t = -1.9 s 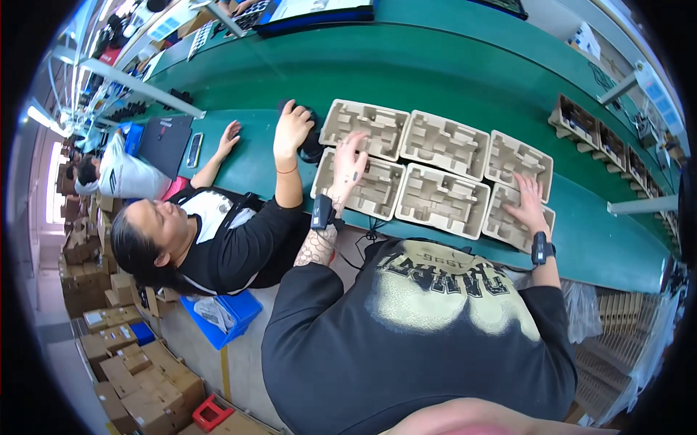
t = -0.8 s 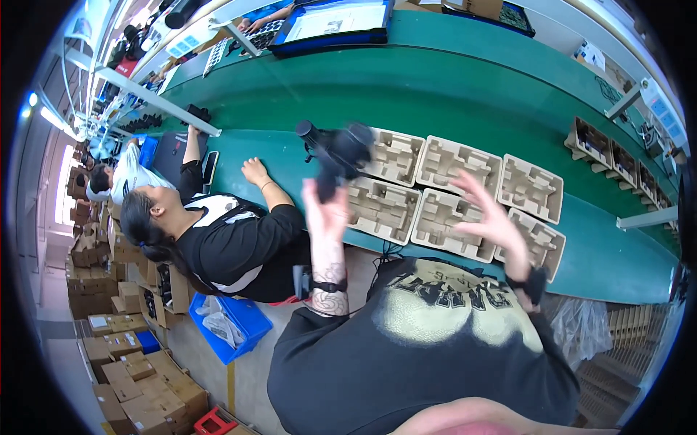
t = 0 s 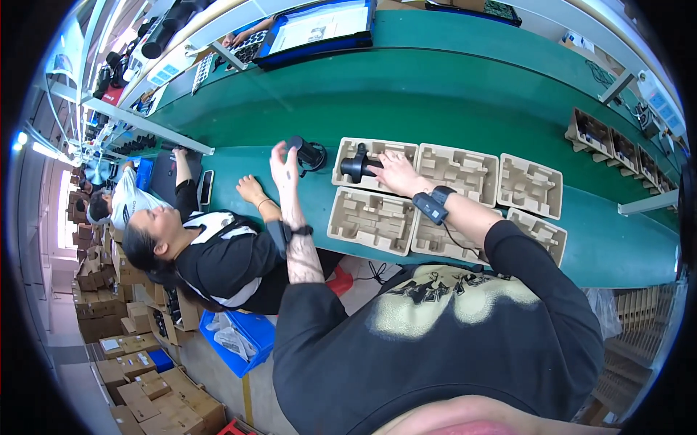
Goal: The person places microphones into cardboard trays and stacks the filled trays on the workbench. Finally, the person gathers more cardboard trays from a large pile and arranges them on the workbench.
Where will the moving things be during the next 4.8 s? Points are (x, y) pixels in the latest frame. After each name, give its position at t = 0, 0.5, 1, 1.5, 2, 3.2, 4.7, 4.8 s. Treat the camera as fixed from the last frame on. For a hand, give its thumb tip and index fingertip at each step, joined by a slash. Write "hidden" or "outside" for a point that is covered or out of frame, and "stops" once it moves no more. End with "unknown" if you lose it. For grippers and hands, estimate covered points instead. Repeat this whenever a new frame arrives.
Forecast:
molded cardboard tray: (376, 165) (376, 165) (376, 165) (368, 165) (347, 117) (514, 112) stops
molded cardboard tray: (457, 174) (457, 174) (457, 174) (450, 171) (431, 82) (566, 130) stops
molded cardboard tray: (530, 186) (530, 186) (530, 186) (530, 186) (530, 186) (530, 186) (474, 226) (478, 227)
black microphone: (363, 166) (381, 170) (381, 170) (381, 170) (381, 170) (381, 170) hidden hidden
black microphone: (306, 153) (336, 169) (445, 158) (442, 174) (442, 174) (442, 174) hidden hidden
left hand: (292, 145)/(283, 142) (336, 179)/(356, 181) (412, 208)/(426, 227) (417, 157)/(403, 157) (372, 98)/(359, 103) (395, 217)/(372, 212) (479, 258)/(487, 225) (489, 258)/(496, 226)
right hand: (378, 177)/(370, 160) (441, 218)/(443, 179) (469, 175)/(463, 155) (493, 243)/(492, 227) (586, 260)/(586, 250) (555, 218)/(554, 209) (564, 253)/(570, 244) (565, 255)/(573, 244)

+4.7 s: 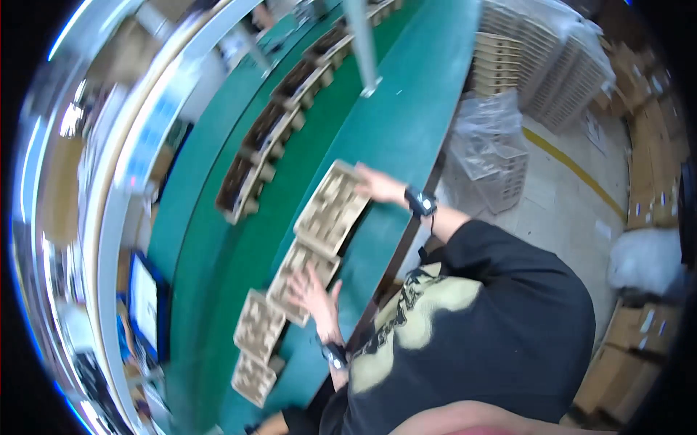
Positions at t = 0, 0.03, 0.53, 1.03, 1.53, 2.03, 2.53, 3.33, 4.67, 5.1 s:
molded cardboard tray: (303, 281) (301, 280) hidden hidden hidden (281, 295) stops
molded cardboard tray: (333, 208) (334, 207) (324, 219) stops
stack of cardboard trays: (495, 65) (495, 65) (495, 65) (510, 72) (487, 134) (484, 147) (485, 194) (530, 56) (373, 2) (362, 29)
left hand: (336, 282)/(306, 268) (338, 273)/(307, 261) (445, 133)/(442, 124) (438, 113)/(431, 105) (466, 106)/(465, 111) (487, 138)/(486, 139) (483, 133)/(482, 135) (518, 60)/(510, 68) (490, 27)/(479, 16) outside
right hand: (375, 176)/(370, 164) (374, 178)/(369, 163) (653, 97)/(653, 95) (514, 36)/(512, 35) (536, 60)/(533, 62) (544, 111)/(535, 113) (517, 133)/(509, 139) (578, 40)/(559, 37) outside outside

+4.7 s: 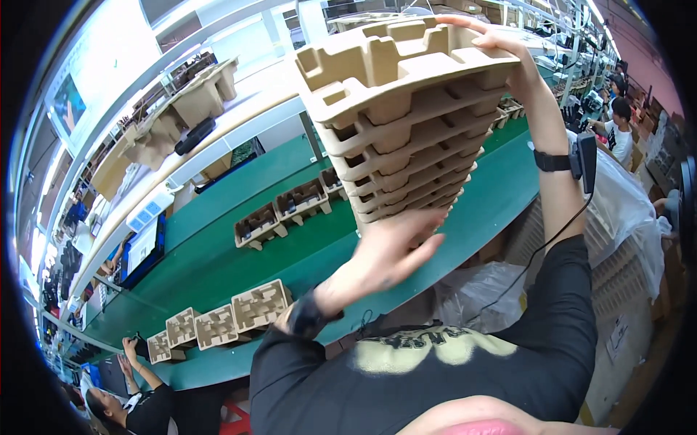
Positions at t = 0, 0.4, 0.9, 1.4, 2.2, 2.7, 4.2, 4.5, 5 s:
molded cardboard tray: (218, 326) (218, 326) (218, 326) (218, 326) (218, 326) (218, 326) (218, 316) (207, 317) (206, 318)
molded cardboard tray: (182, 327) (182, 327) (182, 327) (182, 327) (182, 327) (182, 327) (152, 357) (157, 355) (142, 315)
stack of cardboard trays: (403, 136) (383, 160) (429, 178) stops
short stack of cardboard trays: hidden hidden (372, 113) (228, 218) (333, 285) stops
molded cardboard tray: hidden hidden hidden hidden (298, 249) (217, 390) (201, 350) stops
left hand: (439, 239)/(442, 216) (313, 41)/(299, 32) outside (67, 236)/(65, 199) (258, 286)/(257, 291) (201, 408)/(195, 404) (160, 358)/(157, 355) (167, 357)/(166, 355) (139, 327)/(139, 325)
right hand: (489, 13)/(449, 13) outside/(405, 7) outside unknown

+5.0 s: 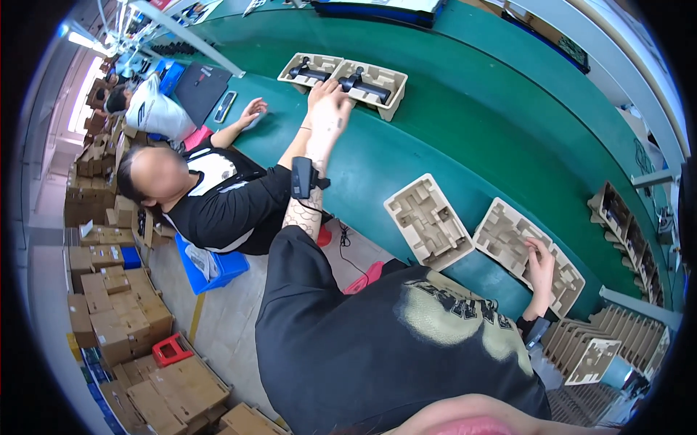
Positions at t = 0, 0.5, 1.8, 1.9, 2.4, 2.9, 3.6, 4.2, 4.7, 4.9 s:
molded cardboard tray: (308, 74) (308, 74) (381, 89) (407, 90) (604, 217) stops
molded cardboard tray: (371, 88) (401, 84) (451, 117) (478, 122) (628, 244) stops
molded cardboard tray: (559, 281) (559, 281) (559, 281) (559, 281) (559, 281) (540, 248) (537, 235) stops
molded cardboard tray: (429, 222) (428, 221) (447, 200) stops
molded cardboard tray: hidden hidden hidden hidden hidden hidden (609, 370) (407, 265) (386, 218) (386, 218)
left hand: (352, 103)/(351, 97) (405, 188)/(414, 172) (413, 112)/(404, 110) (441, 117)/(430, 114) (571, 226)/(578, 212) (537, 278)/(551, 279) (602, 375)/(603, 373) (381, 266)/(379, 251) (501, 258)/(500, 243) (601, 346)/(592, 346)
right hand: (531, 248)/(529, 240) (512, 281)/(517, 265) (567, 328)/(571, 323) (563, 331)/(565, 327) (568, 350)/(572, 343) (603, 377)/(603, 378) (603, 399)/(612, 391) (615, 376)/(620, 373) (596, 381)/(597, 380) (596, 383)/(598, 379)

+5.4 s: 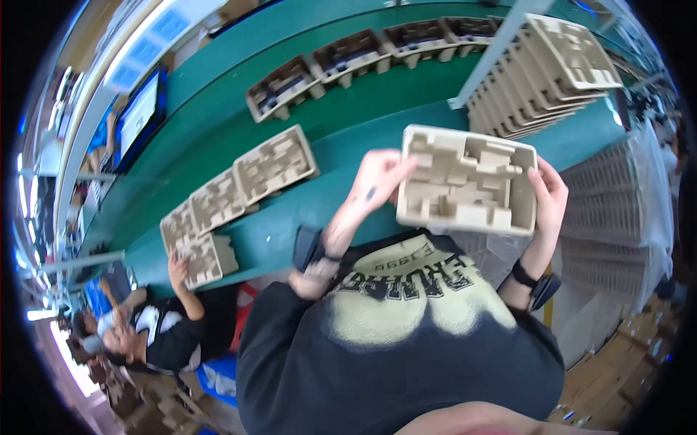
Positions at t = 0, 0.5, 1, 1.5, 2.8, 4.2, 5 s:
short stack of cardboard trays: (456, 164) (424, 154) stops
molded cardboard tray: (468, 181) (294, 241) (287, 218) (310, 213) (269, 242) (258, 256) (258, 254)
molded cardboard tray: hidden hidden hidden hidden (267, 239) (302, 200) (301, 201)
left hand: (418, 173)/(409, 190) (237, 254)/(239, 262) (241, 246)/(244, 245) (261, 245)/(261, 248) (240, 244)/(238, 242) (278, 236)/(276, 242) (280, 237)/(280, 244)
right hand: (530, 177)/(533, 160) (348, 230)/(328, 192) (313, 200)/(307, 179) (347, 190)/(339, 170) (292, 248)/(238, 234) (346, 176)/(345, 168) (347, 183)/(343, 172)

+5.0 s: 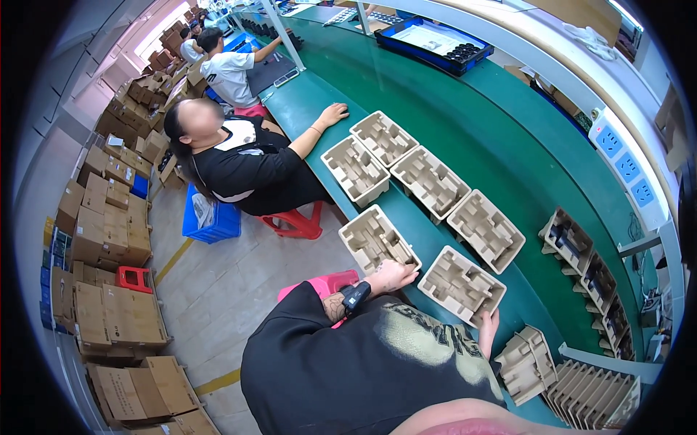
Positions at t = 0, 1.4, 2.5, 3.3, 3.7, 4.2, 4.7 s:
stack of cardboard trays: (594, 397) (594, 397) (594, 397) (594, 397) (594, 397) (600, 407) (604, 408)
molded cardboard tray: (379, 244) (403, 219) (398, 228) (388, 211) (394, 210) stops
molded cardboard tray: (462, 286) (459, 275) (448, 277) (439, 267) stops
left hand: (416, 275)/(406, 273) (438, 253)/(437, 239) (339, 167)/(321, 163) (353, 191)/(366, 188) (504, 305)/(505, 306) (580, 348)/(573, 349) (531, 343)/(529, 339)
right hand: (484, 314)/(490, 302) (475, 310)/(485, 294) (511, 279)/(510, 274) (535, 327)/(537, 317) (562, 412)/(573, 413) (580, 426)/(571, 422) (555, 425)/(548, 422)

